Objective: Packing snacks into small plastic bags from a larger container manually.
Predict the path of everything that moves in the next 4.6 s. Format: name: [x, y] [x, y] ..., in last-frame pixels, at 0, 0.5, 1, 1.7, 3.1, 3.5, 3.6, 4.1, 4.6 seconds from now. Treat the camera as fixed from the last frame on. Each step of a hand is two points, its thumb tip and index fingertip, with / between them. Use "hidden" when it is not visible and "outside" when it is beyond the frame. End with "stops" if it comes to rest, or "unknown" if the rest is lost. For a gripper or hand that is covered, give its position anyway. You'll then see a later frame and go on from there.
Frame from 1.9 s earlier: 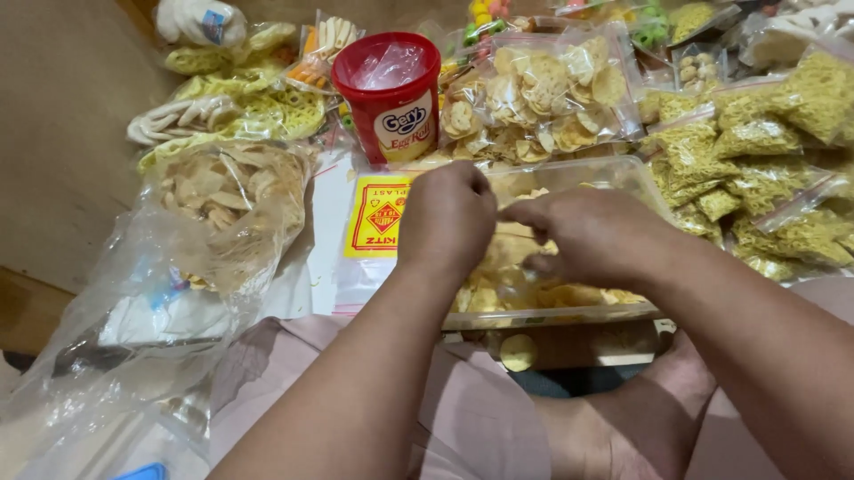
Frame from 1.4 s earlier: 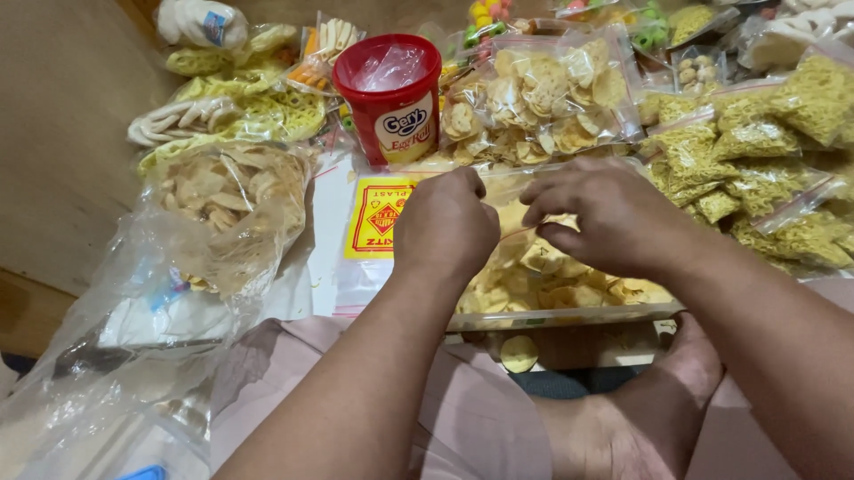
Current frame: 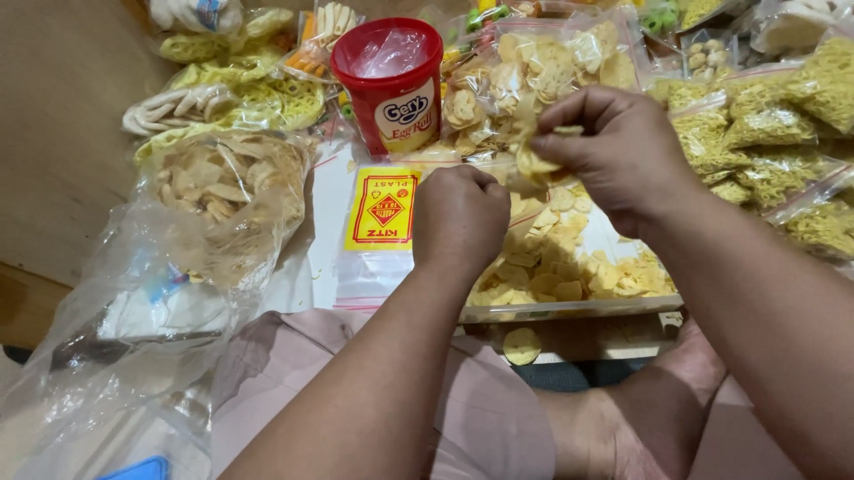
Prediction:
small clear zip bag with red seal: [518, 224] [521, 223] [517, 221] [524, 192] [515, 211] [520, 206] [524, 211] [510, 203] [521, 194]
handful of yellow chips: [540, 153] [532, 190] hidden hidden hidden hidden hidden hidden hidden
left hand: [487, 190]/[498, 194] [483, 189]/[494, 195] [493, 178]/[504, 182] [480, 157]/[475, 118] [484, 203]/[486, 170] [491, 203]/[490, 168] [489, 205]/[490, 170] [486, 193]/[497, 160] [477, 179]/[508, 155]
right hand: [537, 146]/[542, 132] [552, 195]/[528, 178] [539, 198]/[527, 193] [555, 163]/[563, 164] [581, 182]/[580, 170] [525, 183]/[510, 158] [513, 142]/[513, 128] [539, 198]/[532, 186] [550, 176]/[542, 175]

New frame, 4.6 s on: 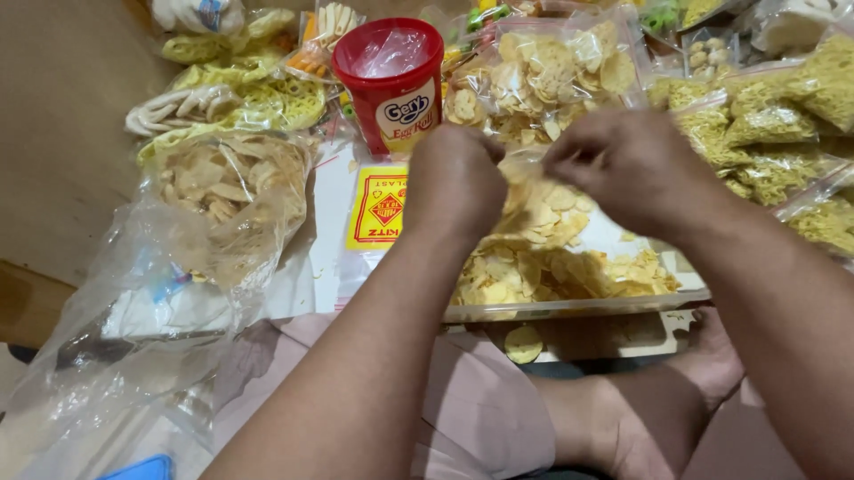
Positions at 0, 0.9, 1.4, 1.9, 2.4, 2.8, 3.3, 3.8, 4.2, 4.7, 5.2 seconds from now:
small clear zip bag with red seal: [523, 193] [537, 169] [536, 159] [545, 153] [545, 150] [543, 153] [531, 159] [531, 159] [528, 169] [525, 194] [524, 195]
left hand: [479, 179]/[509, 155] [515, 143]/[517, 136] [516, 112]/[505, 68] [507, 120]/[512, 122] [519, 107]/[517, 100] [519, 105]/[521, 110] [531, 124]/[523, 113] [524, 127]/[518, 113] [526, 131]/[522, 128] [524, 154]/[520, 157] [511, 166]/[502, 168]
right hand: [552, 175]/[544, 174] [594, 127]/[596, 100] [585, 118]/[587, 76] [577, 103]/[592, 87] [590, 71]/[603, 53] [567, 92]/[606, 63] [577, 95]/[600, 44] [582, 92]/[602, 37] [570, 98]/[599, 61] [549, 139]/[562, 104] [544, 148]/[552, 128]

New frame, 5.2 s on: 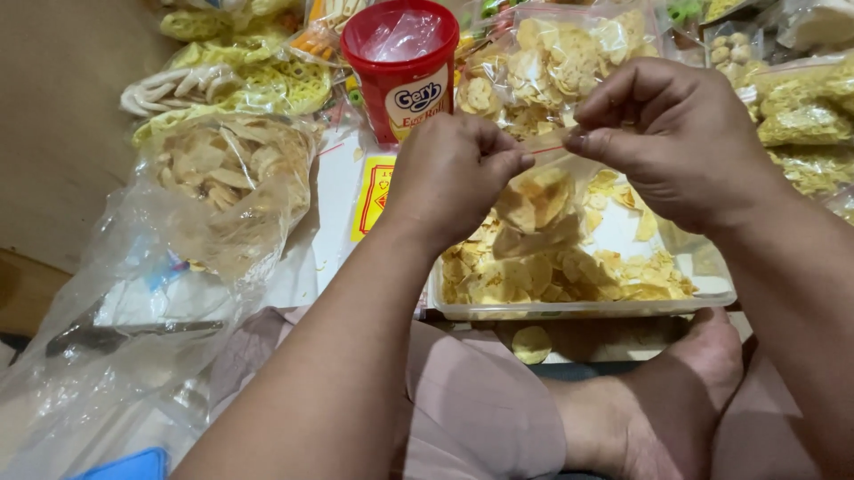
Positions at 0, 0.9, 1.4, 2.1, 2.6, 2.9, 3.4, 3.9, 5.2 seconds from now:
small clear zip bag with red seal: [540, 191] [534, 211] [527, 201] [534, 216] [522, 226] [517, 219] [588, 47] [598, 38] [598, 38]
left hand: [531, 159]/[520, 161] [524, 187]/[528, 200] [542, 187]/[514, 201] [558, 237]/[529, 204] [535, 205]/[487, 212] [472, 164]/[459, 188] [383, 238]/[378, 219] [390, 255]/[377, 238] [385, 225]/[372, 224]
right hand: [568, 142]/[578, 120] [543, 208]/[535, 215] [540, 211]/[541, 206] [535, 218]/[543, 226] [540, 223]/[539, 217] [545, 242]/[545, 240] [650, 38]/[641, 55] [574, 259]/[572, 244] [568, 258]/[565, 253]

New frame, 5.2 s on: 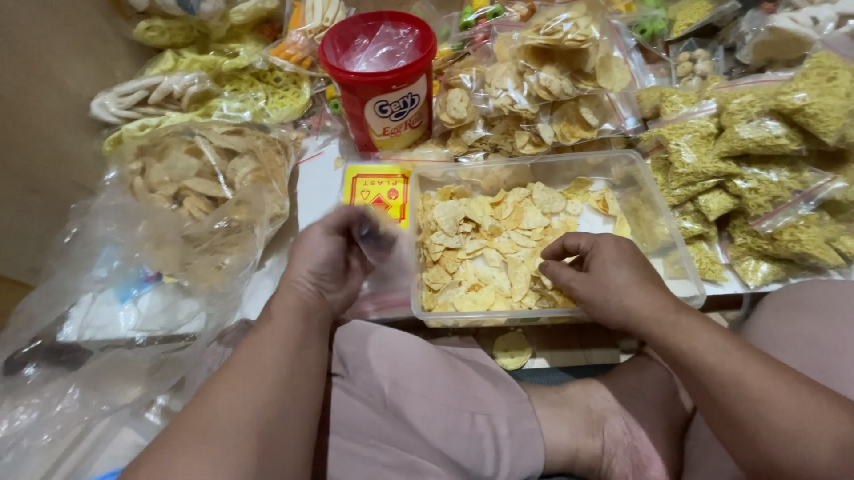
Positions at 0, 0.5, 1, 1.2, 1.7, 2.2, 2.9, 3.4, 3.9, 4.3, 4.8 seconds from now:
small clear zip bag with red seal: [382, 264] [509, 236] [530, 225] [513, 241] [486, 234] [513, 246] [523, 238] [528, 247] [518, 227] [494, 233] [463, 269]
left hand: [364, 233]/[351, 232] [463, 203]/[488, 238] [490, 234]/[482, 245] [503, 236]/[484, 250] [511, 242]/[494, 262] [533, 251]/[515, 277] [527, 245]/[520, 172] [540, 311]/[530, 163] [507, 271]/[496, 165] [442, 249]/[452, 239] [495, 240]/[472, 183]
right hand: [546, 265]/[543, 260] [539, 218]/[545, 204] [575, 211]/[609, 184] [515, 258]/[521, 233] [513, 251]/[499, 258] [527, 232]/[527, 245] [549, 246]/[528, 235] [540, 240]/[518, 227] [510, 242]/[490, 234] [518, 222]/[527, 251] [558, 162]/[538, 177]

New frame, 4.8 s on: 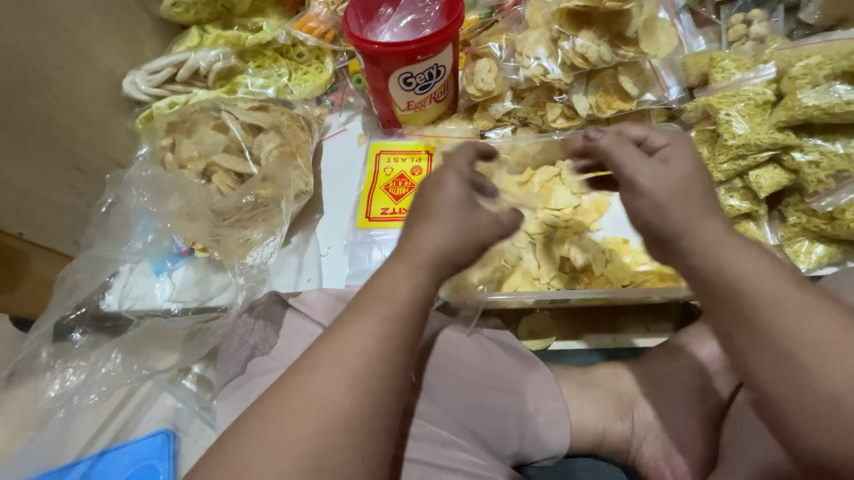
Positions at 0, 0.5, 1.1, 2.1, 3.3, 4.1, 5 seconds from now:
small clear zip bag with red seal: [487, 247] [472, 204] [528, 190] [552, 181] [525, 208] [521, 195] [507, 187]
left hand: [521, 217]/[497, 158] [498, 172]/[439, 91] [526, 216]/[499, 116] [589, 198]/[537, 114] [587, 208]/[508, 109] [532, 206]/[488, 137] [551, 209]/[513, 160]
right hand: [592, 132]/[569, 149] [502, 280]/[489, 196] [583, 165]/[576, 150] [528, 105]/[571, 142] [537, 169]/[517, 173] [565, 279]/[563, 252] [514, 178]/[516, 160]

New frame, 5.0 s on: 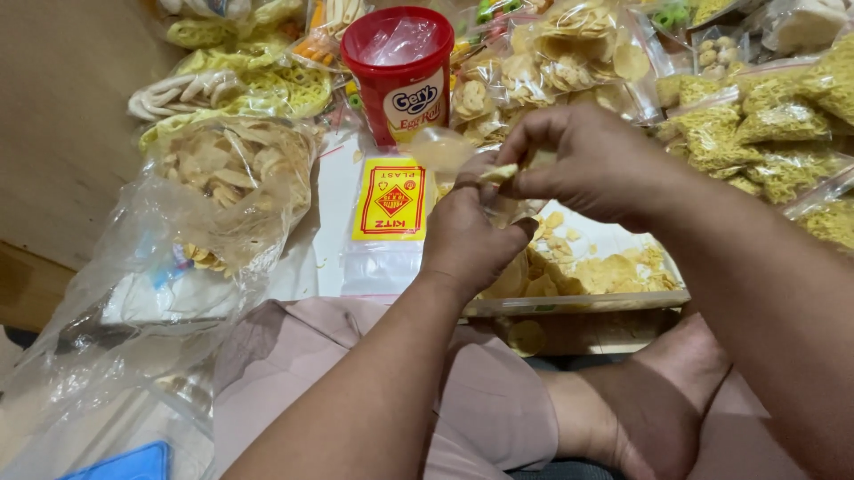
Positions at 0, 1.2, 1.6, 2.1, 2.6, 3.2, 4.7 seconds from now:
small clear zip bag with red seal: [494, 200] [518, 186] [496, 194] [517, 192] [512, 188] [512, 189] [508, 208]
left hand: [534, 220]/[499, 176] [535, 224]/[492, 142] [515, 209]/[463, 135] [517, 172]/[459, 126] [571, 254]/[465, 157] [567, 223]/[452, 111] [525, 223]/[478, 161]
right hand: [498, 191]/[500, 175] [546, 87]/[547, 85] [604, 194]/[608, 185] [539, 167]/[544, 167] [541, 140]/[537, 120] [532, 152]/[536, 148] [551, 157]/[543, 147]

